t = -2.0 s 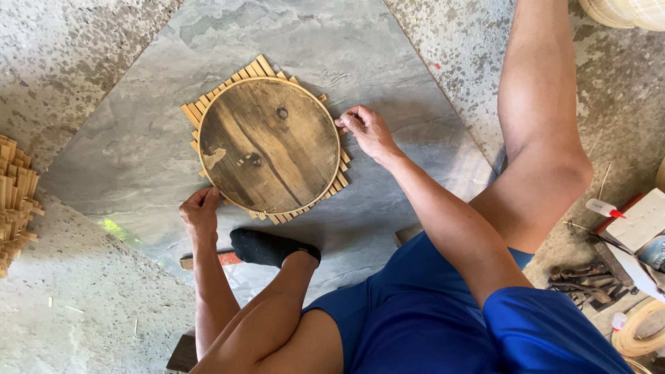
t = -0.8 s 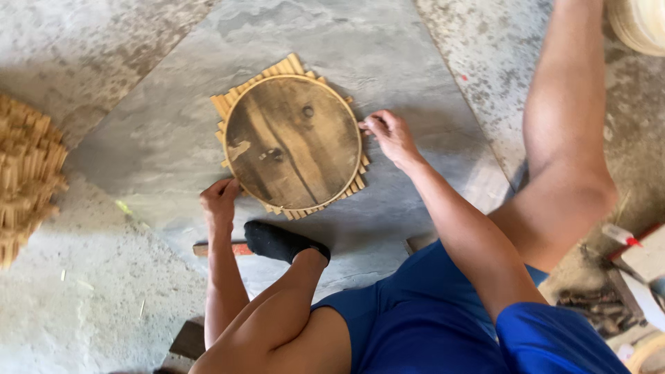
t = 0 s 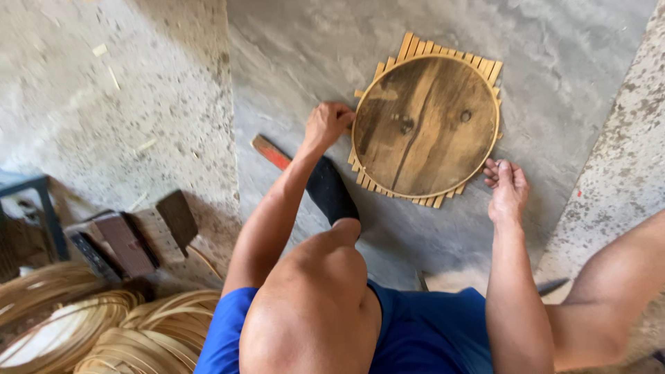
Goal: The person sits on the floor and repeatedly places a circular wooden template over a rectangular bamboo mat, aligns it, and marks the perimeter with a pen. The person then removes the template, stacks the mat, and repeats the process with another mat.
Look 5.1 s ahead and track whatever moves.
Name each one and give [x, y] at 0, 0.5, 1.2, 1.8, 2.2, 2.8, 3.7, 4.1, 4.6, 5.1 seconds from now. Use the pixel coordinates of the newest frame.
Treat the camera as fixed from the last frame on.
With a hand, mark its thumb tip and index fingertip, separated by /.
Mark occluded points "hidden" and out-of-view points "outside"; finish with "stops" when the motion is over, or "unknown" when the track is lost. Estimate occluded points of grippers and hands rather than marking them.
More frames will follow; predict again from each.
left hand: [351, 115]/[349, 116] [351, 114]/[349, 113] [353, 110]/[350, 111] [348, 109]/[345, 106] [352, 111]/[350, 110] [355, 109]/[350, 107] [424, 158]/[445, 100] [425, 158]/[446, 101] [424, 161]/[442, 103] [419, 156]/[435, 96]
right hand: [502, 164]/[498, 164] [504, 162]/[499, 163] [503, 163]/[497, 162] [504, 162]/[498, 162] [500, 160]/[494, 159] [502, 157]/[495, 156] [472, 179]/[476, 180] [452, 191]/[461, 187] [452, 188]/[457, 185] [453, 183]/[459, 180]

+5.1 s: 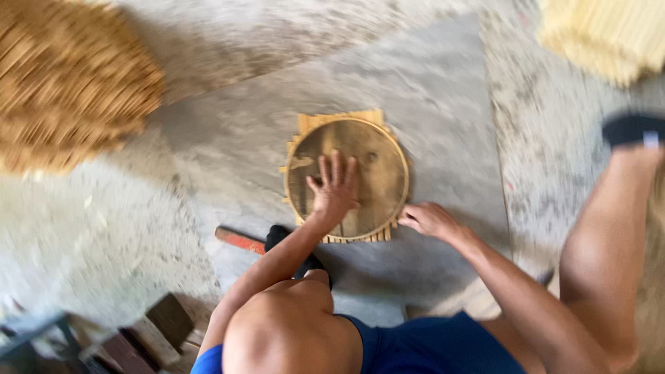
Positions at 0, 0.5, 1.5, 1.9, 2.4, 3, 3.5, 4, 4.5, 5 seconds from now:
small blue pen: [401, 217] [298, 155] [344, 125] [361, 113] [389, 151] [421, 193] [376, 241] [352, 235] [331, 231] [312, 226]
left hand: [361, 207]/[352, 157] [365, 211]/[359, 163] [371, 206]/[362, 159] [373, 210]/[364, 160] [375, 209]/[367, 159] [373, 209]/[364, 158] [371, 211]/[359, 160] [359, 206]/[361, 164] [365, 210]/[361, 164] [366, 212]/[360, 164]
right hand: [401, 221]/[407, 216] [303, 154]/[304, 150] [314, 134]/[313, 132] [364, 112]/[364, 109] [421, 152]/[424, 149] [424, 194]/[428, 194] [378, 241]/[379, 232] [296, 223]/[291, 215] [297, 215]/[297, 210] [312, 238]/[307, 227]

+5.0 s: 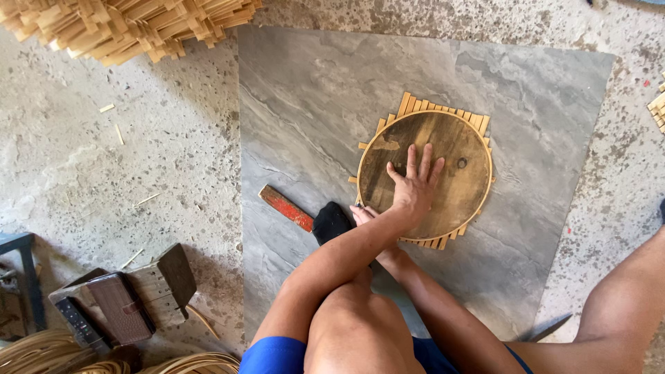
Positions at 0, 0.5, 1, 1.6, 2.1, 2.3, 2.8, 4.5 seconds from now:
round wooden template: [424, 175] [426, 165] [428, 162] [429, 162] [433, 173] [426, 164] [304, 192] [260, 295]
bamboo slat mat: [423, 170] [423, 170] [423, 170] [423, 170] [423, 170] [423, 170] [423, 170] outside
small blue pen: [359, 206] [375, 217] [390, 229] [453, 224] [483, 192] [480, 179] [353, 235] hidden
left hand: [428, 208]/[440, 158] [435, 193]/[445, 148] [430, 202]/[444, 148] [429, 201]/[443, 147] [394, 159]/[387, 136] [361, 149]/[351, 142] [226, 151]/[225, 148] outside
right hand: [358, 218]/[353, 205] [354, 219]/[353, 206] [391, 244]/[386, 235] [457, 233]/[449, 230] [490, 199]/[486, 194] [490, 184]/[485, 179] [362, 231]/[354, 232] [439, 224]/[436, 220]

